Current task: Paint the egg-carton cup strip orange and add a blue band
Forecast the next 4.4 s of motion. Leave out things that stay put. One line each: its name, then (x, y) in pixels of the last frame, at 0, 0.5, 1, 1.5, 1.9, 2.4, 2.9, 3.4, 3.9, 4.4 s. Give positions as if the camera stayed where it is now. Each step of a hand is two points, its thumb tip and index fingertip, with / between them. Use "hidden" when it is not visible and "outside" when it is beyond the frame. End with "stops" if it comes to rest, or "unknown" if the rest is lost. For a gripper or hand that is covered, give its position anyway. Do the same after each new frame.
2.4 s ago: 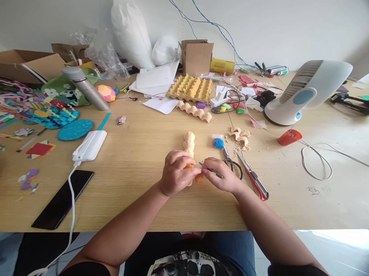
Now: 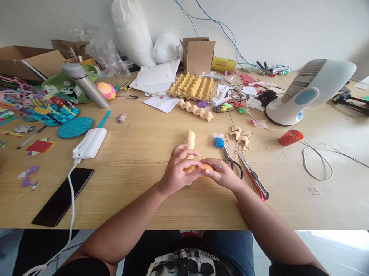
small plastic bag of orange clay: (205, 167) (209, 159) (207, 159) (248, 142) (247, 145) (247, 145) (223, 152) (204, 161) (204, 167) (205, 162)
thin blue sculpting tool: (216, 168) (221, 159) (220, 162) hidden hidden hidden (233, 160) (219, 168) (215, 172) (219, 165)
small piece of orange clay: (191, 168) (182, 145) hidden hidden hidden hidden (200, 168) (192, 162) (191, 160) (189, 159)
left hand: (202, 168)/(201, 167) (184, 150)/(185, 145) (191, 155)/(192, 154) (192, 157)/(193, 156) (218, 158)/(219, 157) (220, 156)/(221, 157) (198, 171)/(198, 172) (196, 162)/(196, 161) (202, 171)/(202, 169) (190, 157)/(189, 159)
right hand: (201, 170)/(196, 168) (208, 160)/(200, 160) (206, 158)/(199, 158) (259, 135)/(244, 135) (251, 139)/(237, 144) (247, 141)/(234, 146) (219, 153)/(214, 150) (203, 170)/(199, 162) (201, 176)/(194, 168) (203, 166)/(200, 162)

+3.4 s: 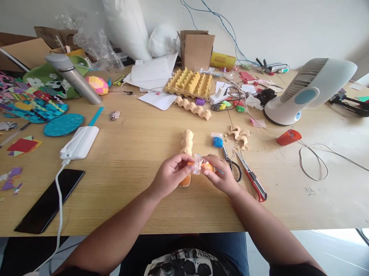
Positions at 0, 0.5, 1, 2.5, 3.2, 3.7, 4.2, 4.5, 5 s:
small plastic bag of orange clay: (203, 166) (202, 170) (204, 165) hidden (219, 158) stops
thin blue sculpting tool: (218, 169) (214, 174) (218, 167) hidden (222, 153) (197, 164) (203, 165) stops
small piece of orange clay: (190, 163) (188, 162) (187, 160) (183, 154) (180, 158) (188, 165) (192, 162) stops
left hand: (194, 164)/(193, 163) (200, 173)/(200, 170) (188, 159)/(187, 160) (184, 152)/(182, 148) (180, 148)/(183, 155) (186, 155)/(189, 154) (195, 164)/(195, 162) (193, 164)/(193, 162) (193, 163)/(196, 161)
right hand: (201, 172)/(197, 163) (199, 179)/(191, 169) (201, 168)/(198, 163) (213, 154)/(213, 146) (211, 151)/(213, 142) (182, 167)/(186, 168) (196, 159)/(195, 171) (194, 161)/(192, 171) (193, 161)/(194, 168)

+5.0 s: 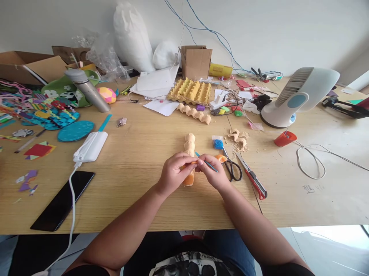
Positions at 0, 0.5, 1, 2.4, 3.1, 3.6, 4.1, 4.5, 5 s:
left hand: (197, 163)/(199, 160) (195, 160)/(196, 158) (182, 152)/(181, 148) (193, 158)/(188, 150) (192, 156)/(186, 149) (195, 158)/(190, 150) (195, 159)/(191, 149) (193, 158)/(190, 150) (191, 156)/(188, 149)
right hand: (197, 160)/(197, 168) (196, 160)/(197, 163) (194, 157)/(193, 158) (191, 161)/(194, 161) (193, 158)/(206, 160) (198, 157)/(208, 160) (201, 155)/(207, 160) (199, 155)/(203, 157) (196, 158)/(200, 159)

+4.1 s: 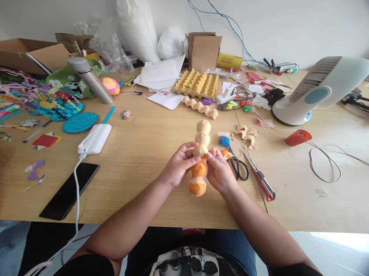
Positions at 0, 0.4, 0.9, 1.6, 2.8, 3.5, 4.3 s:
left hand: (201, 157)/(196, 146) (198, 155)/(195, 146) (196, 153)/(193, 145) (199, 155)/(195, 147) (196, 152)/(193, 148) stops
right hand: (207, 153)/(213, 158) (205, 153)/(209, 155) (201, 155)/(205, 156) (203, 154)/(208, 157) (205, 153)/(205, 157) (207, 152)/(208, 158) (209, 151)/(205, 154)

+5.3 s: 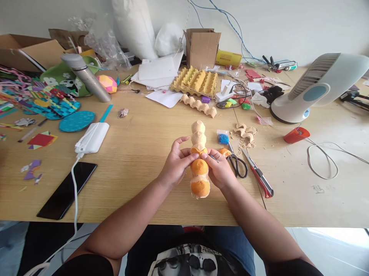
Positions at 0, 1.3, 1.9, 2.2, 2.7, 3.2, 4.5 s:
small piece of orange clay: (199, 152) (198, 158) stops
left hand: (199, 153)/(187, 140) (198, 152)/(187, 139) (195, 149)/(194, 141) (196, 151)/(194, 142) (197, 151)/(195, 142) (198, 151)/(195, 143) (200, 157)/(195, 140)

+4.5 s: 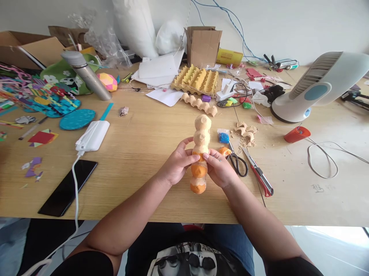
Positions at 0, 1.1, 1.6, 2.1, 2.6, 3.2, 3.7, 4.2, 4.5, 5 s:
left hand: (200, 155)/(195, 139) (192, 144)/(196, 139) (200, 154)/(194, 137) (201, 156)/(192, 137) (201, 154)/(193, 136) (201, 156)/(187, 134) (201, 157)/(189, 133) (198, 153)/(188, 130) (196, 151)/(187, 130) (193, 147)/(189, 131)

